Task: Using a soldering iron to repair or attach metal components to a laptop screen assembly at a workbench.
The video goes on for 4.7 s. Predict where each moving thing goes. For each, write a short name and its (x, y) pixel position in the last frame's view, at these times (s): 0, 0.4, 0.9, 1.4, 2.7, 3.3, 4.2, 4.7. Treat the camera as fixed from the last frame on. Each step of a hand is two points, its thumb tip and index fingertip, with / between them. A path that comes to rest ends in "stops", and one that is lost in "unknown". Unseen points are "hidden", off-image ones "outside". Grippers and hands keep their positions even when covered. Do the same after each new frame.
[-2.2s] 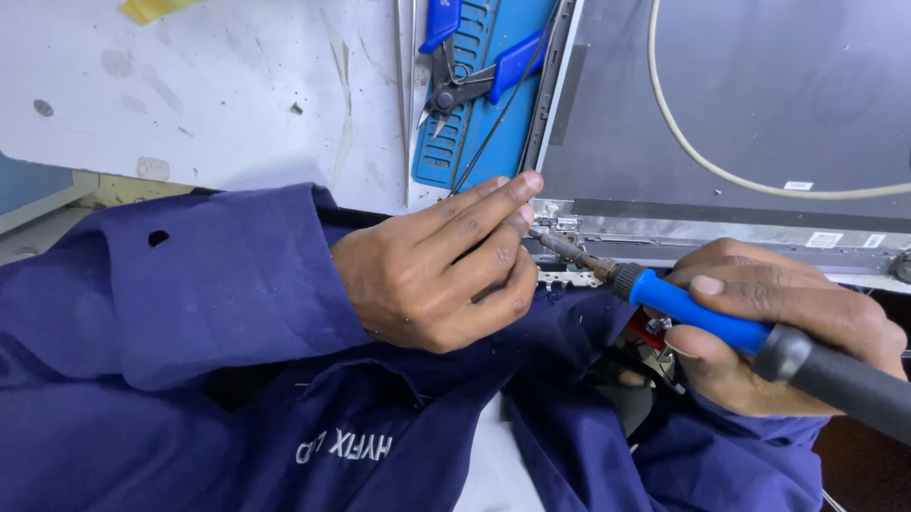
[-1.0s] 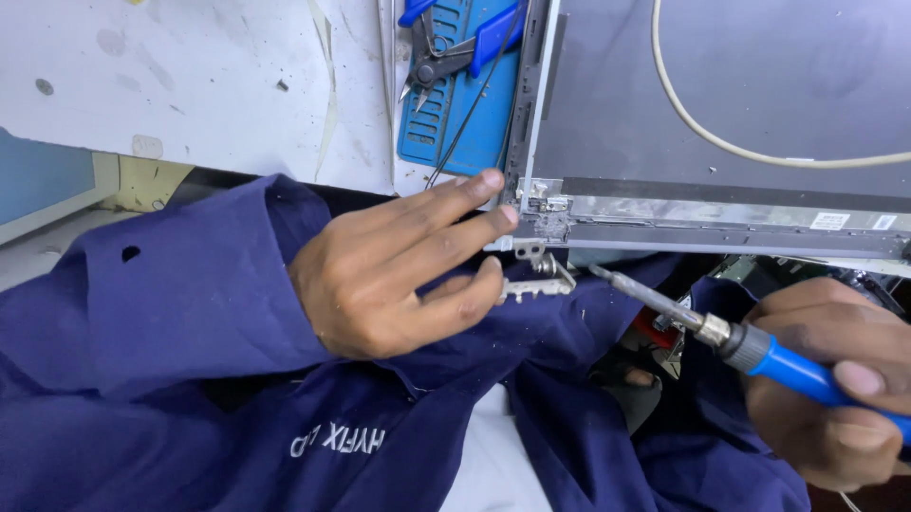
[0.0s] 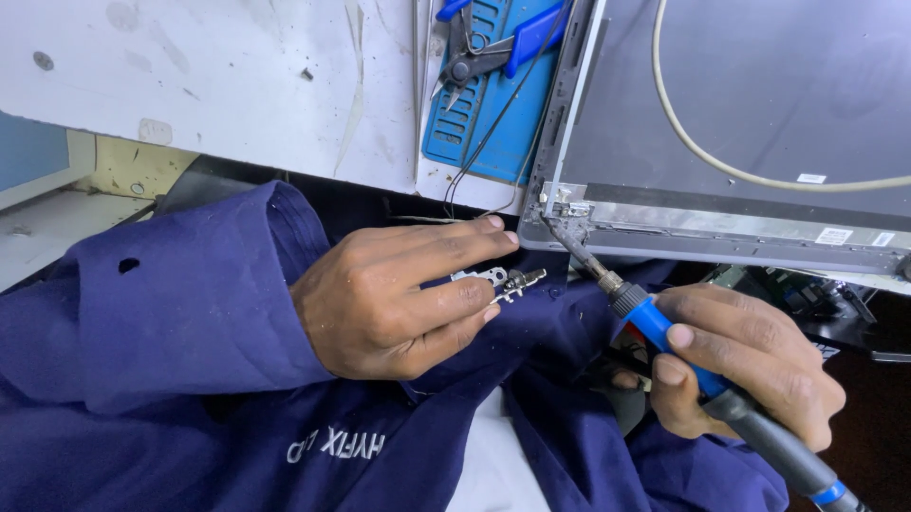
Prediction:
blue and grey soldering iron: (690, 358) (690, 366) (846, 348) outside outside outside outside outside
metal laptop hinge: (501, 283) (499, 285) (498, 367) hidden hidden hidden hidden hidden
left hand: (493, 306)/(480, 295) (491, 309)/(478, 296) (468, 399)/(460, 377) unknown
right hand: (664, 357)/(690, 335) (664, 359)/(685, 340) (889, 370)/(833, 351) outside outside outside outside (903, 415)/(888, 395)

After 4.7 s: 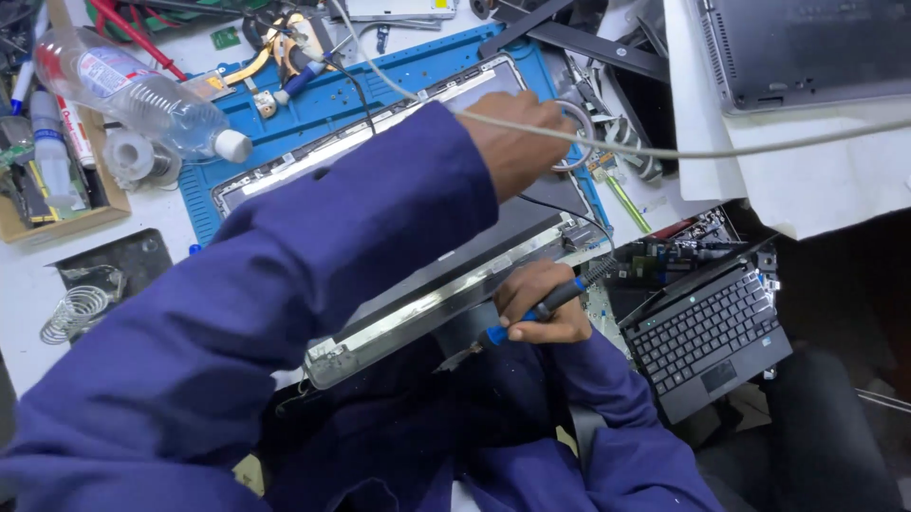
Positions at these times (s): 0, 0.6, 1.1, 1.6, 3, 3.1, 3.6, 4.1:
blue and grey soldering iron: (521, 321) (515, 325) (511, 328) (510, 327) (464, 302) (467, 296) (434, 285) (417, 293)
black plastic strip: hidden hidden hidden hidden (276, 395) (282, 380) (249, 417) (215, 417)
left hand: (543, 155)/(549, 142) (568, 86)/(563, 89) (573, 88)/(575, 86) (552, 71)/(568, 78) (312, 412)/(293, 423) (302, 392)/(301, 395) (264, 418)/(271, 397) (263, 383)/(263, 376)
right hand: (506, 334)/(505, 328) (502, 334)/(502, 326) (498, 337)/(499, 329) (498, 337)/(497, 330) (474, 304)/(459, 295) (473, 300)/(467, 287) (418, 301)/(426, 278) (402, 309)/(407, 292)

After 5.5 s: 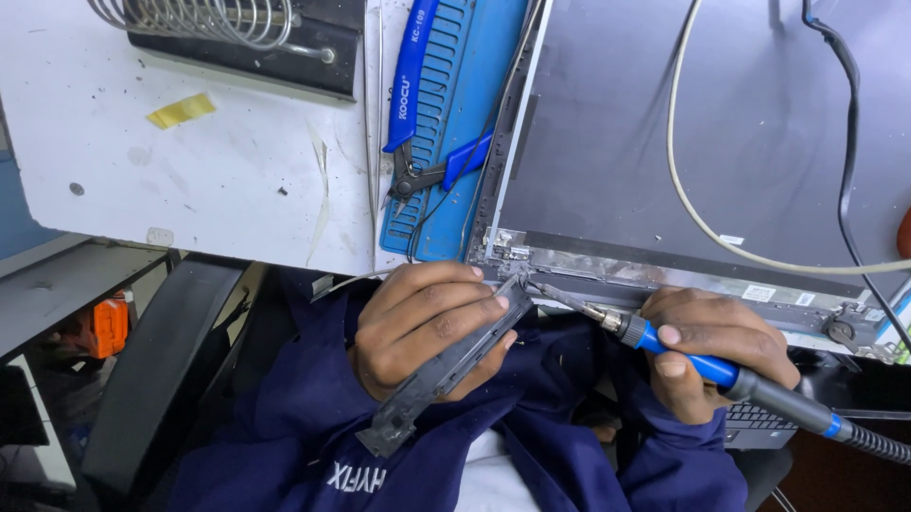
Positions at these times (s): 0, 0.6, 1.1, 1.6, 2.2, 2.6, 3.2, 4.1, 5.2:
blue and grey soldering iron: (705, 366) (691, 361) (685, 361) (683, 365) (678, 367) (684, 361) (689, 360) (686, 362) (676, 361)
right hand: (666, 354)/(669, 336) (659, 347)/(664, 329) (653, 348)/(659, 330) (652, 348)/(659, 331) (645, 349)/(652, 335) (652, 334)/(660, 327) (661, 335)/(663, 330) (653, 347)/(660, 333) (644, 351)/(651, 333)

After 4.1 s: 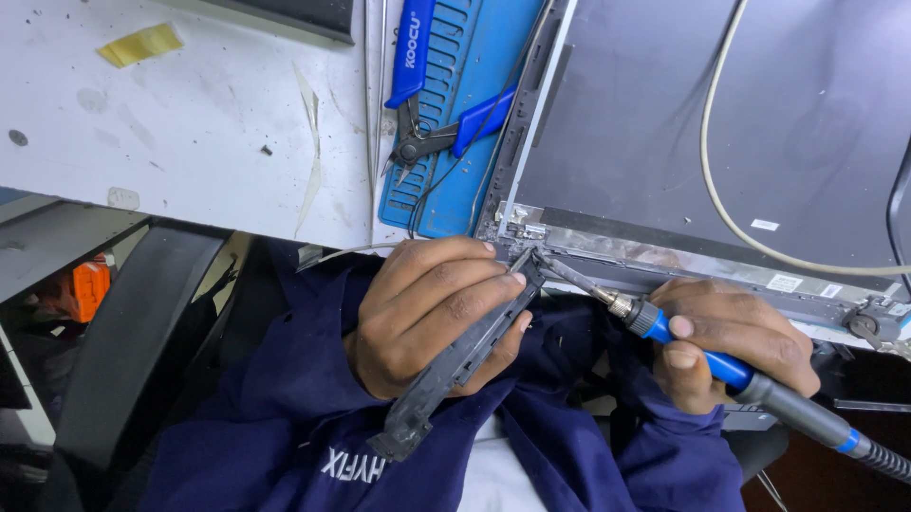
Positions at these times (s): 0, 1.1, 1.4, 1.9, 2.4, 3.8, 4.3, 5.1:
black plastic strip: (458, 353) (454, 354) (453, 354) (455, 354) (449, 354) (437, 354) (440, 354) (444, 345)

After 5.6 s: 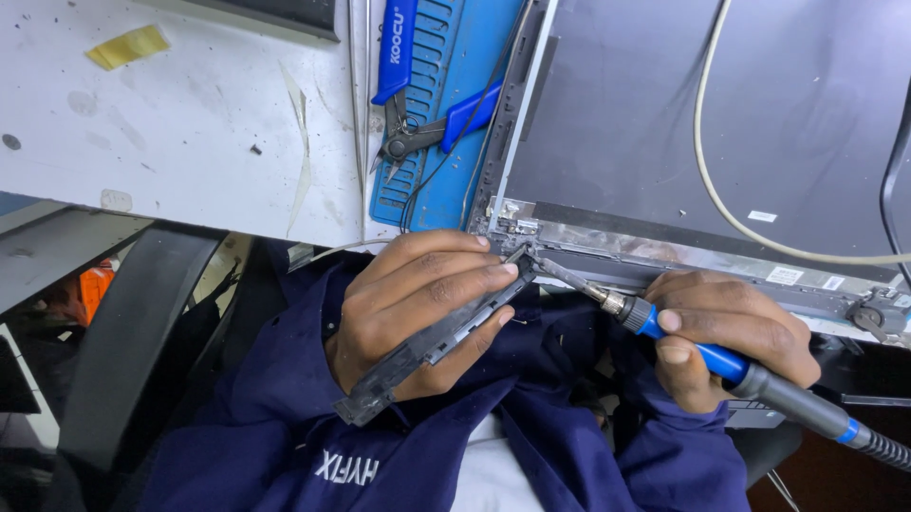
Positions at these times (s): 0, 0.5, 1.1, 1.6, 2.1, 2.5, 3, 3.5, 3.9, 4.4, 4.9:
blue and grey soldering iron: (709, 354) (707, 354) (707, 355) (705, 354) (704, 353) (728, 353) (712, 347) stops
right hand: (676, 342)/(677, 323) (672, 338)/(673, 319) (673, 342)/(674, 323) (668, 344)/(675, 324) (664, 342)/(670, 325) (694, 338)/(694, 320) (677, 336)/(680, 313) (668, 335)/(677, 318) (673, 342)/(678, 323) (672, 333)/(677, 312) (680, 332)/(683, 316)

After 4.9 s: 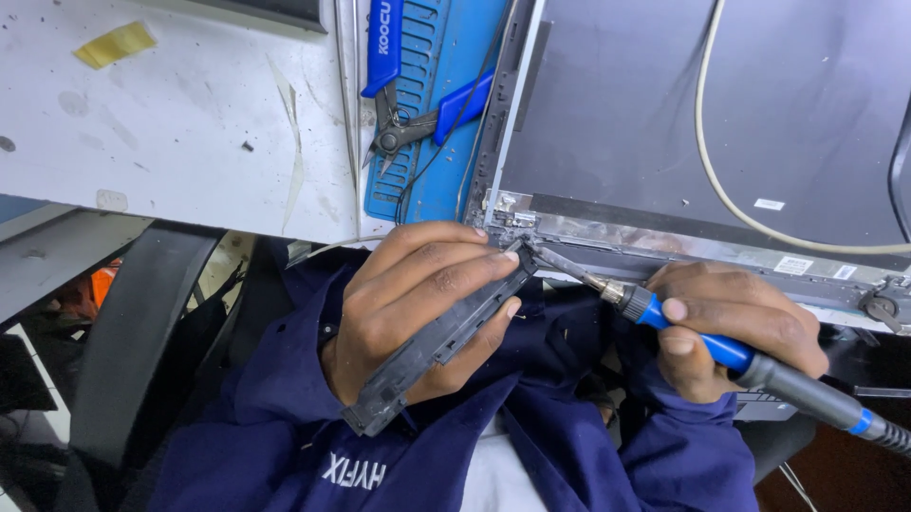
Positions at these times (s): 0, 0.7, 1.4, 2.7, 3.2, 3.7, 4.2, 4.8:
blue and grey soldering iron: (713, 344) (713, 345) (716, 340) (700, 336) (703, 334) (701, 342) (702, 344) (730, 328)
black plastic strip: (441, 336) (431, 337) (405, 349) stops
left hand: (516, 293)/(512, 267) (509, 294)/(506, 270) (481, 302)/(483, 284) (477, 291)/(473, 281) (474, 292)/(469, 282) (474, 292)/(477, 281) stops
right hand: (678, 328)/(682, 311) (678, 322)/(682, 313) (684, 313)/(692, 311) (673, 315)/(677, 309) (676, 317)/(685, 304) (678, 320)/(686, 314) (674, 331)/(685, 313) (726, 371)/(731, 304)

